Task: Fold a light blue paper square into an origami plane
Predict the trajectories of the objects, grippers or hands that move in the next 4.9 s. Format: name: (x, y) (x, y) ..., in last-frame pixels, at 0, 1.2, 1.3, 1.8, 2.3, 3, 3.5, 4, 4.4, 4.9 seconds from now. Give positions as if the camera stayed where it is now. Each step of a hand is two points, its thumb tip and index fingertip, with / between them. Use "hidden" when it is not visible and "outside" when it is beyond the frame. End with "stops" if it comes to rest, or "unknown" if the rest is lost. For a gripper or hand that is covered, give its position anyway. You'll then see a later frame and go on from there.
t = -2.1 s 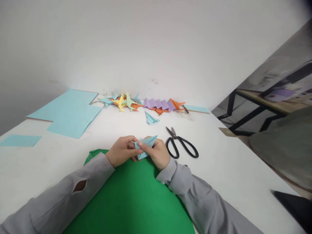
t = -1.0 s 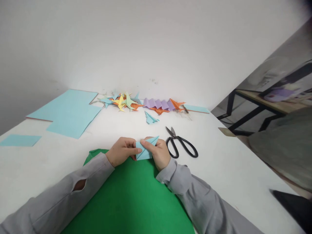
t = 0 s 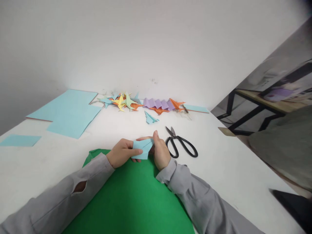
light blue folded origami paper: (142, 149) (137, 143) (137, 143) (136, 148) (137, 153) (135, 159) (134, 159) (135, 159) (135, 160) (136, 157)
left hand: (145, 151)/(143, 156) (144, 146)/(142, 151) (144, 147)/(141, 151) (144, 148)/(140, 149) (145, 149)/(146, 153) (142, 157)/(138, 158) (141, 157)/(136, 157) (142, 157)/(137, 158) (144, 156)/(144, 158) (145, 154)/(142, 157)
right hand: (152, 130)/(138, 141) (141, 138)/(143, 145) (140, 140)/(144, 147) (136, 145)/(145, 149) (140, 141)/(140, 144) (140, 140)/(144, 147) (145, 136)/(142, 144) (141, 138)/(146, 149) (139, 139)/(145, 152) (144, 135)/(146, 152)

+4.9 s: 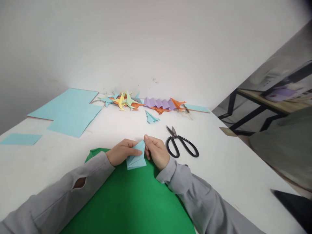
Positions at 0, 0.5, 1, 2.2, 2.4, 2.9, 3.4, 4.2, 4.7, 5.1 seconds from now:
light blue folded origami paper: (136, 156) (135, 145) (136, 148) (135, 142) (135, 145) (136, 144) (138, 144) (140, 149) (139, 145) (140, 143)
left hand: (146, 153)/(143, 156) (142, 141)/(137, 142) (140, 142)/(137, 143) (139, 143)/(136, 141) (139, 144)/(138, 144) (133, 130)/(137, 141) (138, 134)/(139, 145) (144, 144)/(141, 150) (142, 145)/(137, 147) (141, 142)/(135, 147)
right hand: (145, 135)/(147, 151) (138, 142)/(140, 149) (139, 147)/(141, 151) (137, 144)/(140, 150) (137, 147)/(140, 152) (138, 146)/(141, 151) (139, 143)/(140, 149) (141, 139)/(142, 147) stops

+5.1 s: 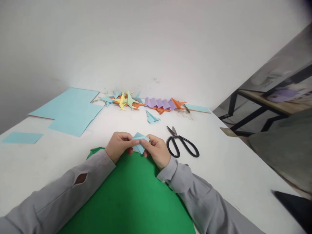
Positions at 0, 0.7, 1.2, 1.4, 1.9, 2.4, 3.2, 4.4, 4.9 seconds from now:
light blue folded origami paper: (140, 142) (139, 141) (137, 144) (137, 146) (135, 146) (135, 148) (137, 148) (133, 141) (139, 145)
left hand: (141, 141)/(135, 146) (138, 133)/(135, 144) (143, 145)/(138, 148) (142, 142)/(141, 144) (140, 138)/(136, 145) (143, 144)/(139, 145) (141, 140)/(139, 143) (133, 133)/(131, 136) (139, 139)/(138, 142)
right hand: (140, 139)/(142, 146) (134, 148)/(140, 139) (133, 154)/(137, 140) (132, 155)/(136, 140) (133, 148)/(138, 149) (134, 150)/(139, 153) (137, 143)/(142, 147) (141, 145)/(143, 148) (140, 140)/(142, 145)

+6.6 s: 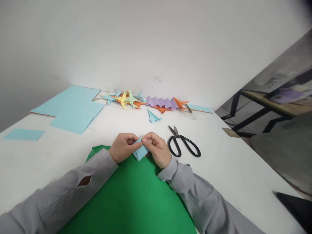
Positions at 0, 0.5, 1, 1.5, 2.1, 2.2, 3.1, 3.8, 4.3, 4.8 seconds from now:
light blue folded origami paper: (140, 149) (141, 147) (141, 147) (140, 146) (140, 145) (140, 145) (144, 140) (143, 138) (146, 134) (144, 133)
left hand: (144, 144)/(141, 146) (142, 139)/(140, 145) (141, 138)/(138, 143) (141, 139)/(138, 143) (140, 139)/(139, 142) (140, 140)/(137, 143) (136, 140)/(137, 143) (143, 139)/(138, 146) (142, 138)/(144, 138) (140, 133)/(140, 135)
right hand: (142, 138)/(144, 142) (142, 138)/(144, 142) (142, 138)/(145, 142) (141, 138)/(141, 145) (141, 138)/(140, 146) (142, 137)/(141, 144) (147, 133)/(146, 142) (146, 134)/(145, 146) (150, 131)/(145, 140) (147, 135)/(149, 142)

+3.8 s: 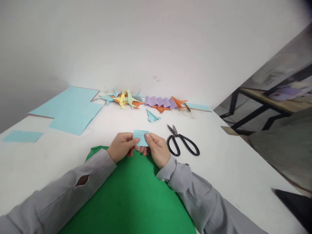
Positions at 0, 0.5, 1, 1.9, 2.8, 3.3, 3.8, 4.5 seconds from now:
light blue folded origami paper: (141, 138) (145, 134) (142, 133) (143, 141) (138, 145) stops
left hand: (142, 139)/(136, 146) (140, 138)/(143, 138) (138, 133)/(139, 135) (138, 136)/(141, 132) (141, 140)/(139, 139) (140, 139)/(139, 138) stops
right hand: (144, 133)/(143, 146) (148, 131)/(144, 140) (145, 135)/(147, 142) (146, 133)/(143, 132) (140, 141)/(139, 136) (140, 139)/(136, 138) (141, 138)/(137, 138) (140, 139)/(138, 140)

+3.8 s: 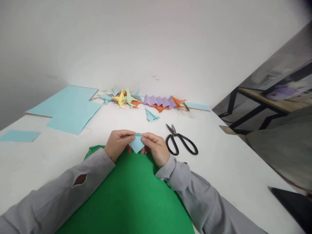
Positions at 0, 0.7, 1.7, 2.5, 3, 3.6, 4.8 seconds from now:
left hand: (137, 137)/(138, 135) (138, 138)/(139, 138) (140, 148)/(142, 131) (139, 147)/(141, 132) (136, 142)/(142, 134) (139, 140)/(140, 138) (138, 133)/(136, 146)
right hand: (140, 138)/(136, 137) (139, 138)/(138, 139) (145, 135)/(143, 135) (144, 136)/(142, 135) (145, 133)/(140, 140) (138, 140)/(140, 137) (139, 137)/(140, 140)

